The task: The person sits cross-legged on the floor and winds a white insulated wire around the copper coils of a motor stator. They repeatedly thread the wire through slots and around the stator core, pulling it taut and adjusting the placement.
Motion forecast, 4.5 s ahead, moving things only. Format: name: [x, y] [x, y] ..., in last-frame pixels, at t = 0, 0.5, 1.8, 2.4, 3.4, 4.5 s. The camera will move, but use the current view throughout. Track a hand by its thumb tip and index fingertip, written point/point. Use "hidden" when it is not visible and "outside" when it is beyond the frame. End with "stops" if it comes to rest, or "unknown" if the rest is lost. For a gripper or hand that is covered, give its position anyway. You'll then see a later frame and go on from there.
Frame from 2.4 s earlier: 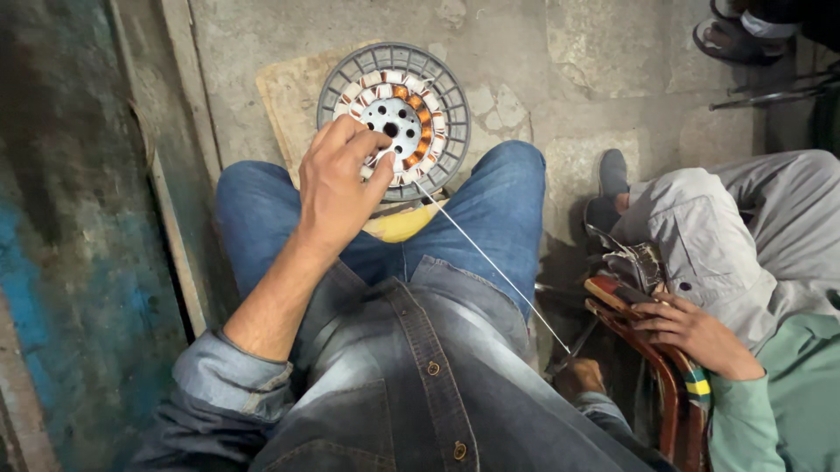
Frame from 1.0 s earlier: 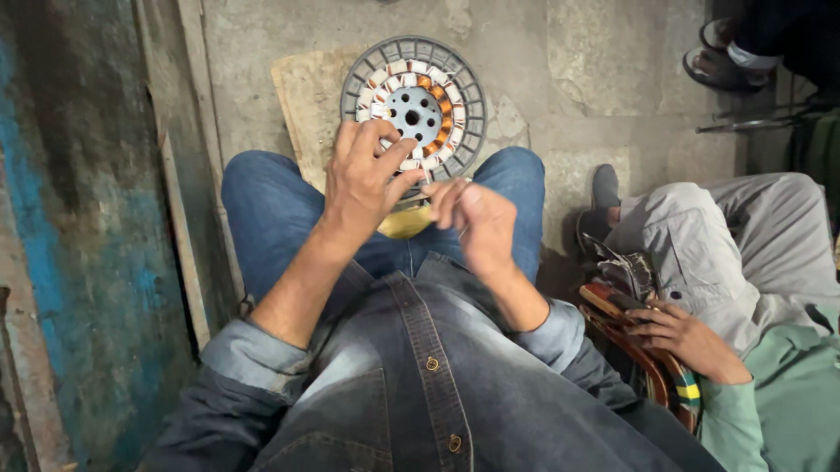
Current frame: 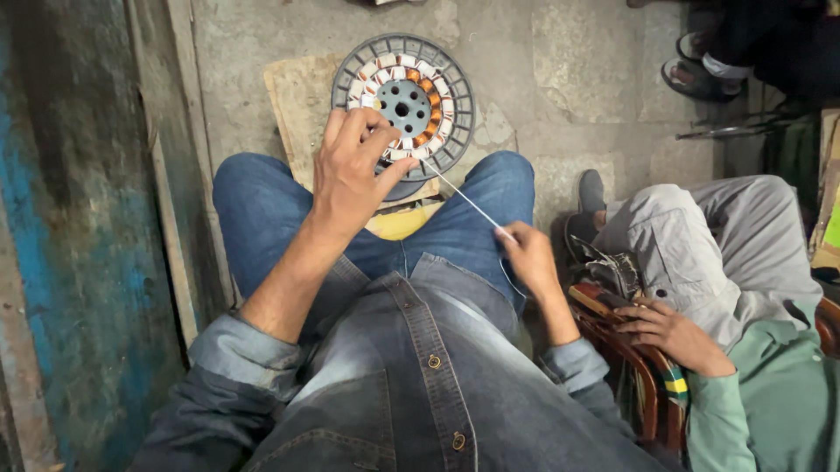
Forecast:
white insulated wire: [470, 203] [444, 218] [447, 198] [402, 235] [407, 204] [406, 221]
left hand: [413, 165]/[399, 136] [464, 255]/[455, 215] [367, 190]/[362, 205] [404, 249]/[399, 259] [425, 246]/[434, 247] [378, 209]/[379, 207]
right hand: [495, 220]/[497, 229] [431, 249]/[430, 240] [495, 213]/[496, 215] [431, 246]/[435, 242] [426, 254]/[421, 248] [452, 207]/[447, 198]

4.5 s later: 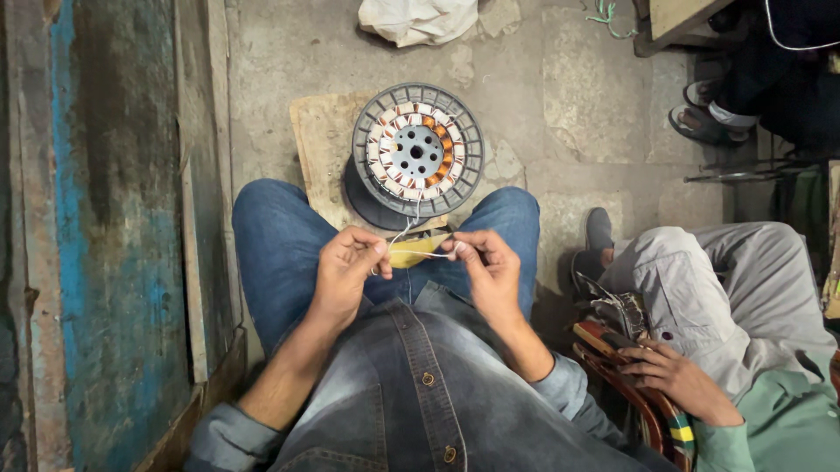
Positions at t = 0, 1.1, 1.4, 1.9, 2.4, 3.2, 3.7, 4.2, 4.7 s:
white insulated wire: [413, 252] [408, 236] [425, 234] [415, 233] [417, 238] [435, 207] [426, 212] [427, 200] [431, 196]
left hand: [387, 239]/[389, 237] [412, 268]/[418, 253] [430, 289]/[441, 269] [420, 268]/[426, 264] [415, 264]/[412, 266] [423, 228]/[422, 237] [432, 262]/[428, 259] [400, 218]/[385, 201] [412, 174]/[397, 155]
right hand: [457, 241]/[453, 232] [434, 268]/[427, 273] [449, 241]/[438, 235] [453, 245]/[448, 238] [460, 233]/[456, 225] [481, 168]/[480, 160] [464, 144]/[458, 136] [443, 168]/[431, 153] [465, 167]/[457, 158]

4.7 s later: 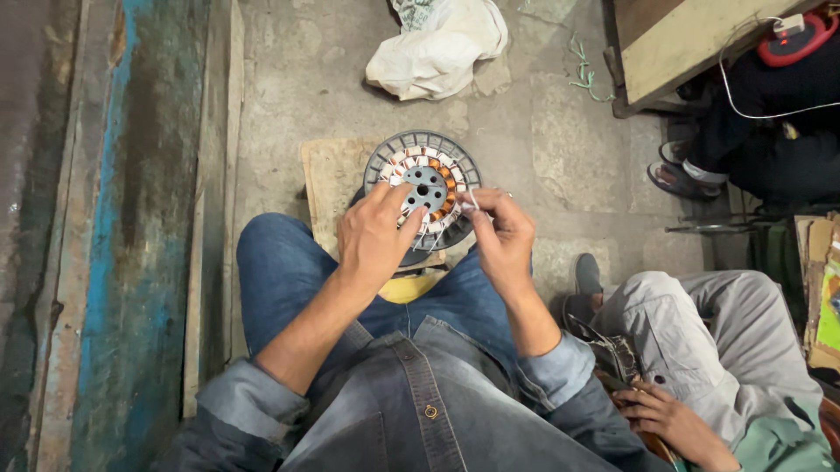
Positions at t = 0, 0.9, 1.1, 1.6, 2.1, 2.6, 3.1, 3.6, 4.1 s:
white insulated wire: [440, 229] [460, 247] [454, 262] [436, 245] [436, 248] [435, 236] [425, 236] stops
left hand: [422, 210]/[409, 192] [418, 240]/[410, 239] [417, 253]/[405, 255] [431, 254]/[421, 254] [433, 259]/[425, 267] [433, 239]/[416, 258] [402, 259]/[395, 266] [383, 270]/[373, 276] [384, 275]/[372, 278]
right hand: [471, 205]/[464, 196] [452, 270]/[449, 262] [514, 262]/[517, 248] [458, 256]/[454, 247] [459, 250]/[456, 243] [452, 229]/[449, 224] [461, 175]/[456, 168] [450, 174]/[441, 167] [445, 170]/[436, 167]

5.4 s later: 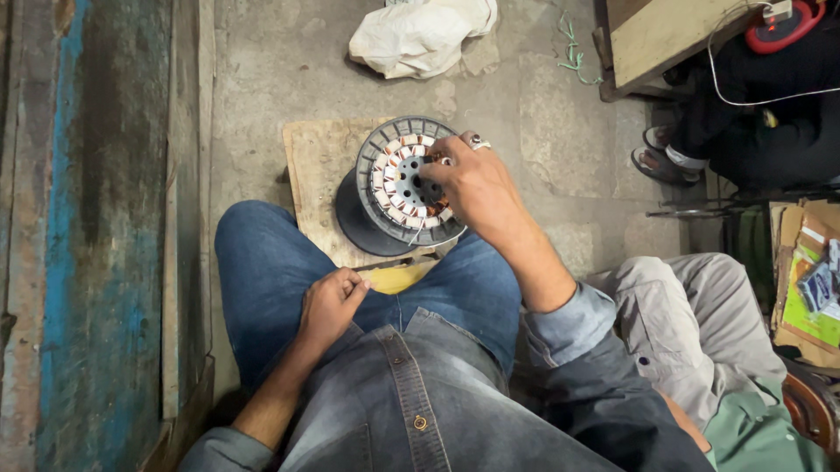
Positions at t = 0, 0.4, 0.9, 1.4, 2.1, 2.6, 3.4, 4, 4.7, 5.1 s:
white insulated wire: [420, 233] [420, 235] [421, 235] [421, 234] [455, 205] [469, 224] [459, 239] [457, 234] [459, 241] [438, 268]
left hand: [378, 270]/[367, 275] [378, 271]/[367, 274] [379, 273]/[368, 275] [385, 272]/[373, 276] [421, 222]/[412, 206] [461, 171]/[455, 168] [502, 198]/[496, 175] [439, 234]/[462, 213] [442, 238]/[447, 229] [433, 245]/[438, 239]
right hand: [448, 184]/[424, 172] [445, 180]/[433, 168] [436, 188]/[421, 174] [444, 206]/[428, 192] [446, 251]/[442, 234] [453, 256]/[463, 229] [448, 242]/[444, 230] [464, 253]/[469, 229] [458, 244]/[472, 220] [446, 299]/[451, 286]

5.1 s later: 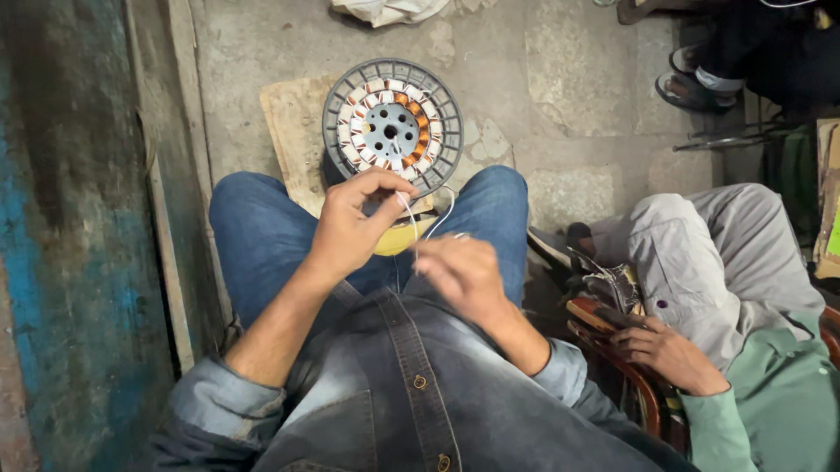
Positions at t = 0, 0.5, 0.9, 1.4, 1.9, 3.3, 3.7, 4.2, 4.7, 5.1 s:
white insulated wire: [415, 223] [408, 200] [434, 126] [466, 207] [457, 221] [419, 197] [420, 203] [468, 221] [424, 227] [445, 206]
left hand: [404, 198]/[409, 192] [396, 190]/[414, 189] [431, 141]/[408, 8] [444, 108]/[428, 28] [391, 130]/[388, 103] [399, 181]/[395, 156] [434, 251]/[443, 220] [431, 249]/[429, 252] [428, 236]/[430, 217] [387, 216]/[382, 198]
right hand: [425, 255]/[427, 240] [434, 189]/[428, 176] [511, 218]/[502, 235] [587, 288]/[577, 286] [593, 312]/[592, 300] [446, 200]/[438, 228] [444, 235]/[432, 254] [522, 206]/[516, 205] [450, 237]/[446, 228] [521, 219]/[515, 225]

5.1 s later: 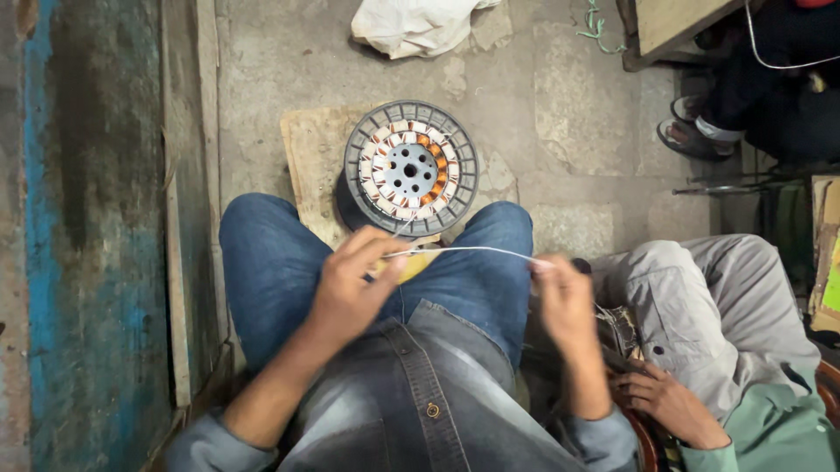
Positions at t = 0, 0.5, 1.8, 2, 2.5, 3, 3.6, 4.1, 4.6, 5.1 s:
white insulated wire: [459, 248] [420, 275] [436, 262] [435, 262] [446, 254] [433, 219] [427, 210] [424, 210] [421, 211] [429, 203]
left hand: [406, 259]/[401, 240] [403, 270]/[394, 275] [424, 277]/[421, 288] [423, 272]/[412, 285] [415, 260]/[408, 272] [404, 278]/[398, 270] [400, 278]/[392, 271] [400, 279]/[393, 272] [391, 282]/[385, 276] [298, 266]/[293, 266]
right hand: [531, 264]/[525, 268] [455, 291]/[453, 285] [435, 271]/[435, 262] [436, 266]/[436, 259] [469, 222]/[469, 215] [433, 163]/[429, 155] [416, 167]/[412, 157] [415, 169]/[412, 160] [412, 172]/[411, 160] [422, 174]/[429, 171]

